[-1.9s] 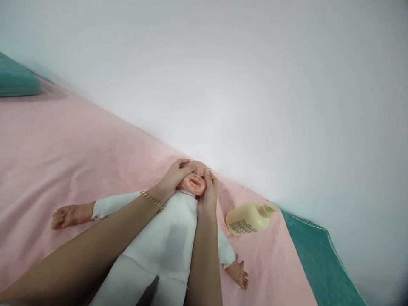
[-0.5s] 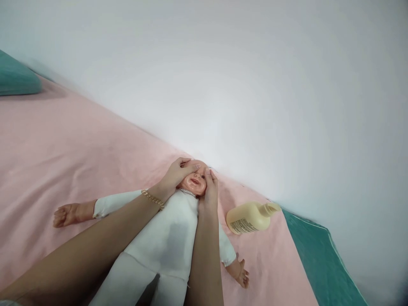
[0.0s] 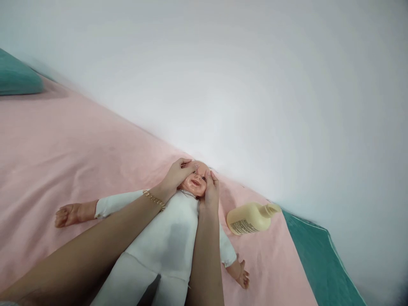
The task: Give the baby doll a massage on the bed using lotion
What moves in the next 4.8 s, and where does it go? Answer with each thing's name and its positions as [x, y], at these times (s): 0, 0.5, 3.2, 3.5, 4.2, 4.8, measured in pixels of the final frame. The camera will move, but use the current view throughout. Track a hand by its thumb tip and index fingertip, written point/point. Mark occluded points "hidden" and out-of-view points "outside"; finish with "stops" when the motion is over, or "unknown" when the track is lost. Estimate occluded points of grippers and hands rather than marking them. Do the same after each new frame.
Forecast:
right hand: [207, 169]/[209, 171] [209, 172]/[210, 170] [194, 186]/[211, 176] [195, 184]/[211, 174] stops

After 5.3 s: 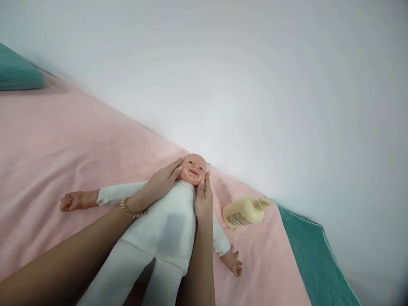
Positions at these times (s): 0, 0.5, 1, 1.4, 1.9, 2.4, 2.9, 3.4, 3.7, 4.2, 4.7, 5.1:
left hand: [181, 166]/[183, 158] [189, 174]/[188, 158] [188, 173]/[185, 157] [182, 167]/[182, 158] [190, 178]/[187, 158] [185, 172]/[184, 157] [187, 169]/[184, 157] [188, 173]/[184, 157] [184, 168]/[183, 158] [188, 170]/[185, 157] [190, 174]/[186, 157] [184, 168]/[184, 157]
right hand: [204, 177]/[208, 170] [192, 178]/[208, 171] [199, 177]/[208, 171] [205, 177]/[208, 171] [192, 179]/[208, 170] [201, 177]/[208, 171] [199, 176]/[208, 171] [196, 178]/[208, 171] [202, 177]/[208, 170] [197, 176]/[208, 171] [196, 178]/[208, 171] [203, 177]/[208, 171]

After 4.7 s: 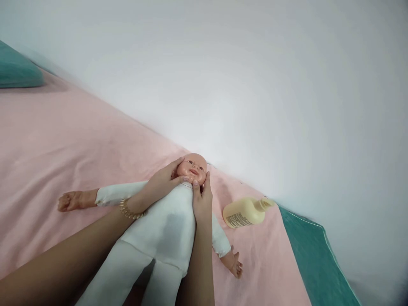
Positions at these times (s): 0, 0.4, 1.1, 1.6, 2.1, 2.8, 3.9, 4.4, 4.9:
left hand: [190, 174]/[187, 157] [184, 168]/[184, 157] [190, 176]/[186, 158] [185, 171]/[184, 157] [184, 166]/[184, 157] [212, 183]/[211, 170] [274, 198]/[259, 210] unknown
right hand: [196, 178]/[209, 170] [204, 177]/[208, 171] [193, 178]/[209, 170] [198, 178]/[208, 171] [206, 176]/[209, 170] [278, 207]/[266, 192] [279, 213]/[270, 200] unknown

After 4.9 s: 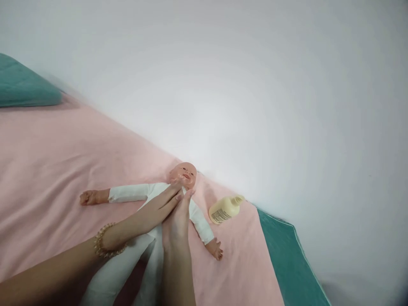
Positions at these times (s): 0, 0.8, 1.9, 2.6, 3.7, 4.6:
right hand: [192, 188]/[176, 178] [176, 205]/[183, 191] [147, 227]/[142, 209] [165, 209]/[179, 191] [167, 224]/[181, 200] [171, 217]/[186, 197]

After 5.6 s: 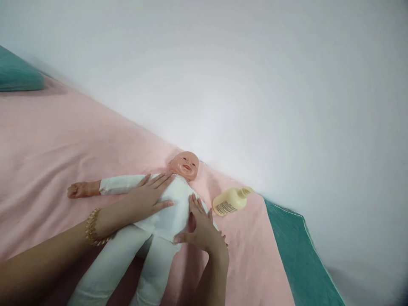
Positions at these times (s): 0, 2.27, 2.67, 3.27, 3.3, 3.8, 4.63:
left hand: [172, 200]/[174, 178] [104, 181]/[103, 175] [128, 171]/[125, 162] [149, 155]/[139, 131] [150, 154]/[143, 133] [166, 153]/[165, 157] [123, 159]/[123, 155]
right hand: [174, 233]/[190, 195] [214, 240]/[215, 236] [224, 226]/[225, 219] [225, 191]/[226, 184] [225, 189]/[225, 182] [210, 176]/[205, 177] [217, 202]/[222, 193]

